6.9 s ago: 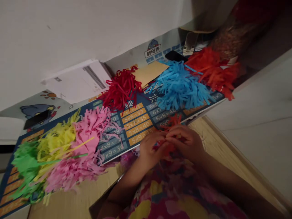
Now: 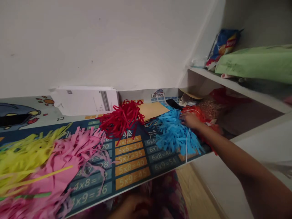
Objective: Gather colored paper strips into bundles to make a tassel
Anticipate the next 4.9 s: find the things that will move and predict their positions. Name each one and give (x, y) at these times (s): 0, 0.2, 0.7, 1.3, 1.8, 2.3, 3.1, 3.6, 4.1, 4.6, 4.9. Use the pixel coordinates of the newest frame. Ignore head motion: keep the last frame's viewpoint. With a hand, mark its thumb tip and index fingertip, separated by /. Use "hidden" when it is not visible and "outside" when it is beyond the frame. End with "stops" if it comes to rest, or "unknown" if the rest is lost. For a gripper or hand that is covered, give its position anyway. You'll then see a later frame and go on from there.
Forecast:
orange paper tassel: hidden (139, 211) (142, 200) outside stops
blue fringed paper tassel: (179, 119) (178, 118) (180, 108) (170, 111) (93, 118) (112, 141) (136, 154) (133, 160) (135, 158) stops
right hand: (182, 121)/(182, 118) (180, 118)/(181, 120) (186, 101)/(186, 104) (177, 101)/(175, 102) (99, 185)/(84, 168) (112, 149)/(93, 143) (151, 159)/(144, 159) (146, 162)/(143, 167) (144, 154)/(145, 155) (142, 151)/(146, 154) (141, 152)/(145, 154)

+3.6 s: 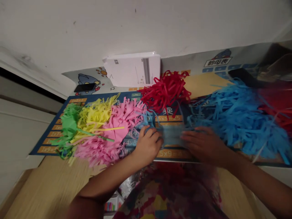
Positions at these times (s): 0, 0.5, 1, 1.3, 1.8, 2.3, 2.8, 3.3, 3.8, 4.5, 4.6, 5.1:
blue fringed paper tassel: (172, 134) (174, 133) (173, 131) (172, 132) (176, 129) (172, 128) (171, 127) (170, 128) (173, 127) (171, 126) stops
left hand: (161, 140)/(163, 140) (163, 134)/(164, 133) (163, 129)/(162, 129) (163, 129)/(161, 129) (168, 138)/(168, 135) (163, 133)/(167, 128) (162, 125)/(159, 131) (162, 127)/(159, 129) (170, 133)/(167, 130) (161, 127)/(161, 128) (161, 126)/(160, 127) (160, 125)/(158, 125)
right hand: (188, 142)/(183, 145) (184, 132)/(185, 134) (181, 128)/(185, 132) (180, 129)/(184, 132) (186, 139)/(180, 137) (181, 136)/(179, 132) (180, 125)/(181, 127) (179, 126)/(182, 127) (178, 126)/(179, 130) (179, 126)/(181, 128) (180, 126)/(182, 126) (180, 124)/(182, 124)

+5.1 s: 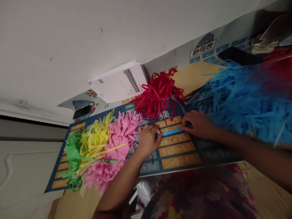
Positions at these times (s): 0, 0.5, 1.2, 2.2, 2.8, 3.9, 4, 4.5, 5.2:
blue fringed paper tassel: (172, 132) (171, 126) (172, 135) (171, 134) outside (167, 178) (163, 186) (168, 186) (176, 167)
left hand: (160, 133)/(159, 134) (170, 135)/(170, 132) (164, 140)/(167, 139) (169, 141)/(172, 137) (182, 182)/(187, 181) (163, 151)/(164, 149) (161, 154)/(162, 147) (173, 156)/(176, 153) (184, 160)/(187, 160)
right hand: (182, 127)/(184, 126) (174, 130)/(178, 129) (179, 132)/(179, 133) (175, 133)/(178, 138) unknown

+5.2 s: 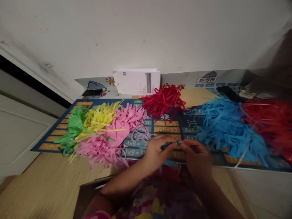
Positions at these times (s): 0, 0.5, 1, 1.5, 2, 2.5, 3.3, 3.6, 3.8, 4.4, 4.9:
blue fringed paper tassel: (168, 148) (169, 147) (171, 148) (173, 148) (174, 149) (171, 147) (171, 147) (172, 145) (175, 146) (168, 151) (168, 147)
thin white ribbon: (245, 152) (245, 152) (245, 152) (245, 152) (245, 152) (245, 152) (245, 152) (245, 152) (245, 152) (244, 140) (246, 131)
left hand: (176, 143)/(178, 144) (177, 143)/(180, 144) (176, 144)/(178, 146) (179, 145)/(181, 146) (181, 145)/(182, 147) (178, 144)/(179, 145) (183, 148)/(180, 143) (178, 145)/(178, 141) (177, 145)/(180, 145) (178, 141)/(176, 142) (174, 133)/(172, 133)
right hand: (180, 143)/(182, 142) (182, 144)/(184, 143) (182, 144)/(185, 145) (184, 146)/(187, 146) (184, 146)/(187, 146) (183, 145)/(186, 144) (182, 145)/(182, 147) (183, 144)/(183, 146) (183, 144)/(182, 146) (275, 100)/(272, 101) (279, 89)/(281, 95)

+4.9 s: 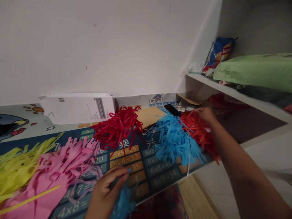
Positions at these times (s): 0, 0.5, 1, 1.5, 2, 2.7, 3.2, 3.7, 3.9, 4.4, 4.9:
blue fringed paper tassel: (123, 200) outside outside outside outside (121, 203) (137, 215) hidden hidden hidden hidden
thin white ribbon: (189, 139) (191, 140) (123, 185) (122, 186) (124, 188) (163, 169) (182, 159) (175, 171) stops
left hand: (129, 174)/(129, 172) (125, 182)/(122, 179) (115, 190)/(113, 184) (115, 190)/(114, 185) (118, 189)/(116, 184) (129, 194)/(123, 189) (150, 214)/(150, 212) outside outside (124, 136)/(122, 132) (132, 127)/(131, 127)
right hand: (194, 108)/(196, 111) (196, 110)/(194, 113) (130, 185)/(129, 189) (129, 188)/(128, 189) (130, 195)/(126, 192) (128, 189)/(127, 191) unknown

